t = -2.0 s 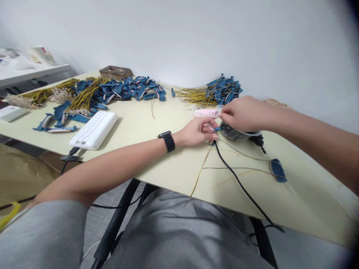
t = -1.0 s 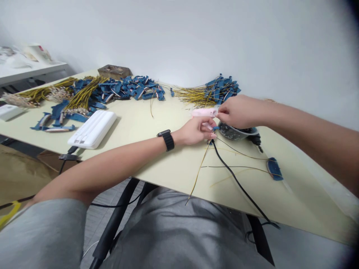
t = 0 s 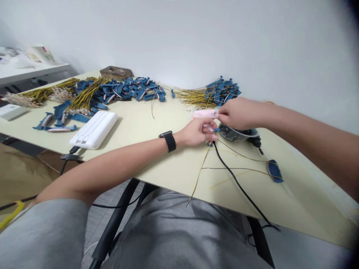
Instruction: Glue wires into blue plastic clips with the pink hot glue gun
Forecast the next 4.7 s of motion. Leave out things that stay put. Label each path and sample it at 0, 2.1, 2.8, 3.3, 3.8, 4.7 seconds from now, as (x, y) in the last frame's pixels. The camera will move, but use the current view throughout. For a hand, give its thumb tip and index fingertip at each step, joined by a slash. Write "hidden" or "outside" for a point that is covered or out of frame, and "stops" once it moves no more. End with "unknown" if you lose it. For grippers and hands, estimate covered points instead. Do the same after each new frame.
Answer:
pink hot glue gun: (208, 115) (208, 115) (209, 121) (207, 120) (207, 119) (216, 98)
blue plastic clip with yellow wire: (215, 132) (213, 135) (199, 124) hidden hidden hidden
left hand: (216, 139)/(215, 130) (216, 138)/(213, 130) (199, 123)/(200, 114) unknown
right hand: (219, 119)/(226, 124) (221, 116)/(231, 122) (217, 111)/(222, 115) (221, 129)/(223, 136) (203, 129)/(210, 134) (217, 110)/(219, 117)

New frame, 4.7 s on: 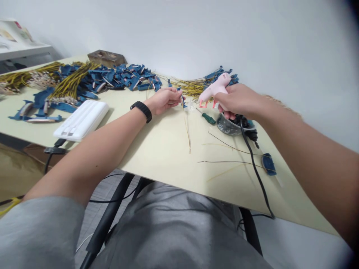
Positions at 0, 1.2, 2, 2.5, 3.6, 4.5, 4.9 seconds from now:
pink hot glue gun: (216, 88) (212, 91) (287, 101) (273, 121) (253, 129) stops
blue plastic clip with yellow wire: hidden (182, 99) (192, 117) (197, 126) (201, 131) stops
right hand: (216, 101)/(218, 109) (211, 103)/(214, 110) (253, 116)/(261, 116) (241, 131)/(248, 137) (226, 137)/(237, 147) (227, 138)/(238, 148) (227, 138)/(239, 149)

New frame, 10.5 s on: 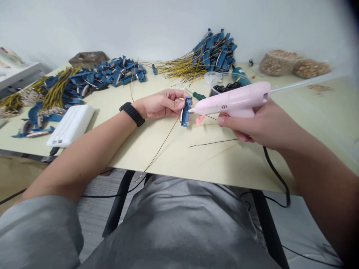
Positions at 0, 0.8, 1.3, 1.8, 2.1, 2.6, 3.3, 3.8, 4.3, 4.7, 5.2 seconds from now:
pink hot glue gun: (236, 101) (234, 101) (234, 100) (236, 97) (236, 96) (257, 84) (311, 102) (314, 103) (319, 103) stops
blue plastic clip with yellow wire: (186, 112) (189, 104) (189, 103) (189, 101) (193, 107) (190, 103) (173, 110) (168, 120) (175, 122) (181, 122) (187, 117)
left hand: (188, 105)/(189, 104) (189, 99)/(188, 92) (190, 101)/(189, 92) (189, 98)/(187, 91) (194, 102)/(192, 97) (190, 99)/(189, 92) (169, 104)/(176, 101) (162, 116)/(170, 108) (172, 117)/(179, 110) (178, 119)/(185, 113) (185, 112)/(189, 113)
right hand: (213, 122)/(232, 126) (213, 121)/(232, 127) (213, 120)/(219, 120) (216, 120)/(229, 124) (212, 119)/(225, 120) (230, 106)/(240, 107) (287, 108)/(307, 118) unknown

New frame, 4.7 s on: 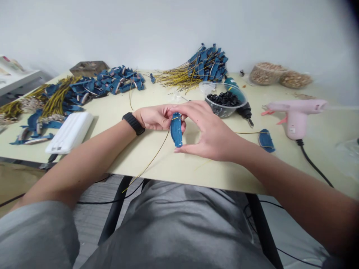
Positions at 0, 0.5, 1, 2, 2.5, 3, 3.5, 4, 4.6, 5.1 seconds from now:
blue plastic clip with yellow wire: (177, 130) (182, 124) (185, 122) (184, 125) (182, 126) stops
left hand: (173, 127)/(180, 121) (180, 121)/(184, 120) (180, 122)/(184, 120) (176, 123)/(177, 113) (178, 127)/(178, 114) (190, 144)/(185, 119) (188, 142)/(185, 123) (187, 142)/(189, 123) stops
right hand: (174, 153)/(164, 114) (178, 144)/(175, 112) (181, 140)/(181, 114) (179, 139)/(181, 117) (178, 137)/(182, 115) (194, 120)/(188, 122) (194, 122)/(189, 123) (191, 122)/(188, 125) stops

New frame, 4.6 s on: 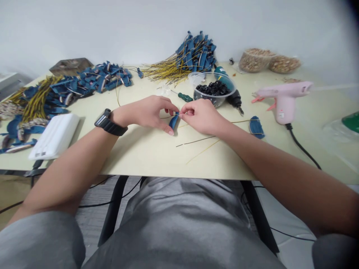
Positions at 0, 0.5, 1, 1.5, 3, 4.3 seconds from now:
left hand: (177, 135)/(179, 117) (177, 134)/(180, 117) (174, 133)/(179, 111) (172, 116)/(172, 116) (172, 117)/(174, 117) (172, 116)/(174, 119)

